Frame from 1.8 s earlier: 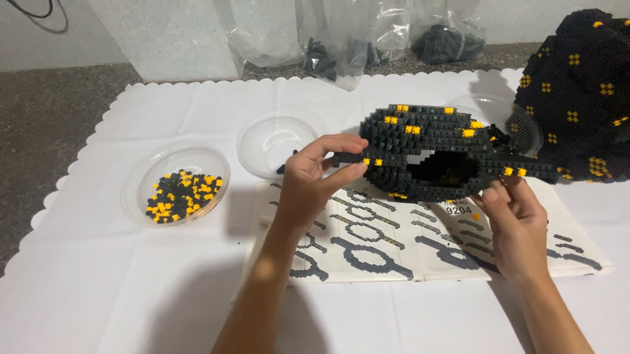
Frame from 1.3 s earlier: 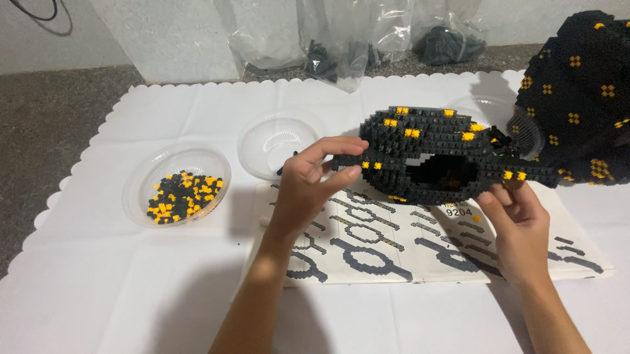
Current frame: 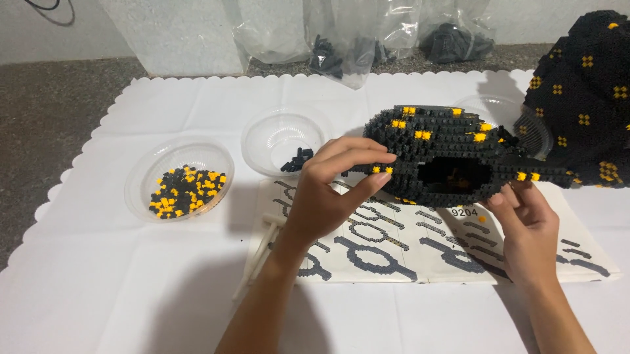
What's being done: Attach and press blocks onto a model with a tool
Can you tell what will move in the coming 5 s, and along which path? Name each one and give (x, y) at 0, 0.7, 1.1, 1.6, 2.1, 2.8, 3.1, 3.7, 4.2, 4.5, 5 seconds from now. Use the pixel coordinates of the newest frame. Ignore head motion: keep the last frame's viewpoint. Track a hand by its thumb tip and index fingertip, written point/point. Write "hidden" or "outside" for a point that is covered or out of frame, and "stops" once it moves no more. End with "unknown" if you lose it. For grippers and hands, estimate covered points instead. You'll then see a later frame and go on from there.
black and yellow hollow block model with two side flaps: (442, 157) (439, 157) (439, 155) (443, 153) (446, 152) (454, 155) (456, 156) (452, 157) (460, 155) (461, 156) (455, 154)
left hand: (385, 176)/(391, 161) (388, 177)/(396, 161) (389, 173)/(394, 149) (394, 172)/(394, 149) (400, 171)/(399, 150) (406, 173)/(403, 150) (405, 174)/(403, 151) (399, 173)/(402, 150) (404, 173)/(404, 151) (406, 173)/(407, 154) (412, 174)/(410, 158)
right hand: (495, 193)/(521, 218) (493, 193)/(509, 213) (496, 197)/(506, 191) (443, 187)/(438, 164) (445, 195)/(441, 164) (442, 180)/(443, 165) (441, 184)/(445, 161) (563, 215)/(573, 205) (483, 237)/(485, 222) (426, 226)/(420, 227) (456, 182)/(470, 169)

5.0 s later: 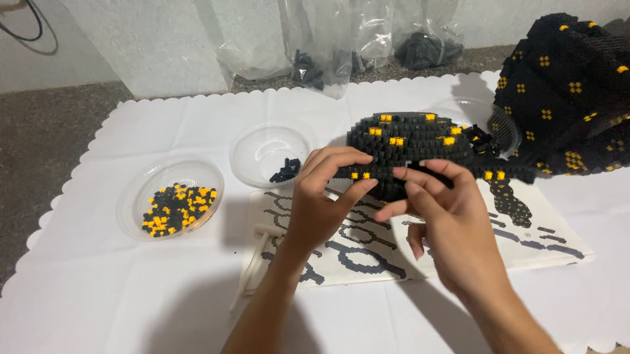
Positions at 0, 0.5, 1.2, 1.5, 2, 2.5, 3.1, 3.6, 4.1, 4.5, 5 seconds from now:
black and yellow hollow block model with two side flaps: (409, 157) (405, 155) (409, 158) (411, 155) (411, 156) (415, 156) (417, 155) stops
small white mallet: (256, 260) (256, 260) (256, 260) (261, 248) (386, 209) (389, 187) (393, 185) (331, 160) (334, 170) stops
left hand: (371, 178)/(368, 163) (371, 177)/(367, 161) (356, 190)/(343, 152) (268, 261)/(252, 248) (372, 240)/(378, 206) (372, 224)/(378, 188) (369, 218)/(379, 189) (354, 175)/(349, 162) (362, 181)/(352, 174) (360, 181)/(349, 175) (357, 179)/(347, 183)
right hand: (413, 182)/(427, 169) (401, 179)/(408, 169) (405, 184)/(412, 170) (406, 179)/(412, 165) (402, 187)/(411, 168) (407, 185)/(412, 168) (406, 184)/(412, 168) (410, 184)/(414, 177) (402, 182)/(420, 180) (401, 182)/(417, 182) (410, 180)/(413, 177)

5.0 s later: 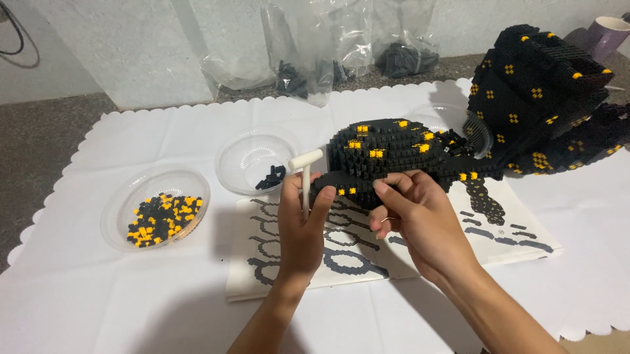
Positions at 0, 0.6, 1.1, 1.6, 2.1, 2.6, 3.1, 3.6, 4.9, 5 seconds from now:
black and yellow hollow block model with two side flaps: (388, 163) (387, 163) (387, 165) (383, 162) (388, 163) (396, 173) (406, 190) (407, 188) (369, 188) (363, 188)
small white mallet: (306, 178) (307, 178) (307, 181) (305, 182) (311, 185) (336, 201) (400, 260) (391, 255) (423, 322) (425, 321)
left hand: (328, 187)/(321, 190) (330, 186)/(321, 191) (331, 188)/(322, 194) (330, 189)/(321, 198) (337, 189)/(326, 199) (367, 226)/(343, 211) (400, 280)/(382, 249) (400, 272)/(379, 244) (439, 298)/(425, 259) (441, 296)/(427, 258)
right hand: (378, 186)/(383, 183) (380, 183)/(381, 184) (381, 183)/(381, 181) (381, 183)/(381, 178) (389, 186)/(385, 180) (408, 211)/(412, 207) (442, 245)/(430, 232) (440, 244)/(434, 234) (421, 173)/(443, 192) (412, 167)/(435, 189)

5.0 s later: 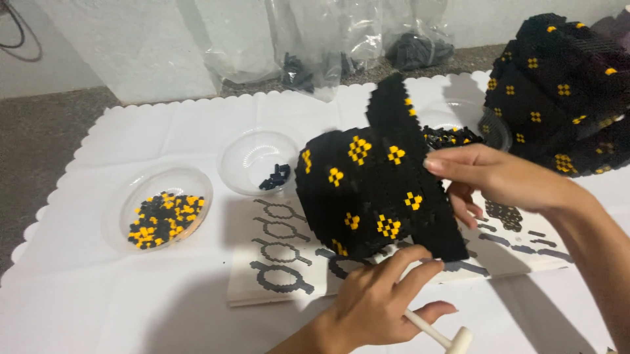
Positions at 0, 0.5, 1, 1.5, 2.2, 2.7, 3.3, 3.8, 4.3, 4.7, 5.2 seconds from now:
black and yellow hollow block model with two side flaps: (372, 189) (321, 215) (283, 234) (234, 262) (322, 230) (319, 233) (317, 233) (313, 237) stops
small white mallet: (437, 334) (442, 327) (446, 325) (397, 315) (327, 210) (352, 221) (338, 227) (340, 225) (311, 226) (357, 228) (324, 229)
left hand: (454, 305)/(439, 264) (448, 291)/(436, 258) (450, 297)/(436, 256) (365, 334)/(381, 309) (288, 238)/(297, 206) (286, 251)/(321, 220) (285, 254)/(331, 219) (258, 257)/(316, 222) (251, 260)/(297, 218) (263, 254)/(325, 225) (263, 250)/(327, 224)
right hand: (425, 167)/(448, 190) (401, 174)/(381, 169) (370, 195)/(346, 181) (362, 218)/(351, 193) (356, 249)/(364, 205) (352, 249)/(360, 208) (352, 252)/(359, 207) (348, 254)/(360, 213) (349, 255)/(360, 218) (350, 256)/(359, 212) (351, 259)/(357, 211)

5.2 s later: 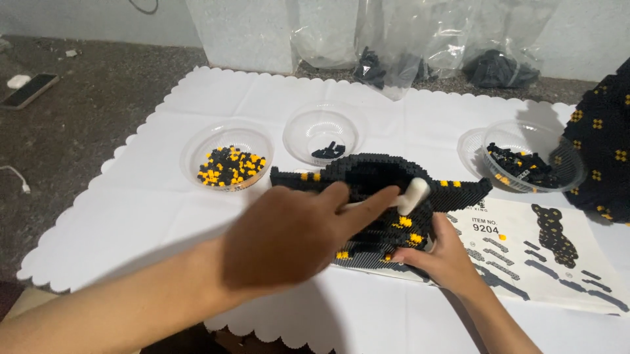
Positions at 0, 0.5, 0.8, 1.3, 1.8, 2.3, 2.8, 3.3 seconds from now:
black and yellow hollow block model with two side flaps: (380, 211) (380, 209) (383, 207) (361, 205) (361, 205) (384, 221) stops
small white mallet: (402, 200) (429, 209) (443, 204) (416, 250) (484, 297) (461, 235) (458, 235) (483, 231)
left hand: (339, 205)/(407, 195) (364, 224)/(410, 200) (363, 230)/(418, 200) (372, 280)/(378, 257) (426, 307)/(421, 296) (427, 255)/(395, 214) (430, 257)/(388, 227) (431, 258)/(395, 225)
right hand: (393, 253)/(407, 211) (390, 252)/(410, 219) (388, 250)/(407, 221) (392, 251)/(418, 241) (483, 290)/(430, 293) (484, 264)/(464, 243) (484, 269)/(482, 235) (500, 273)/(490, 240)

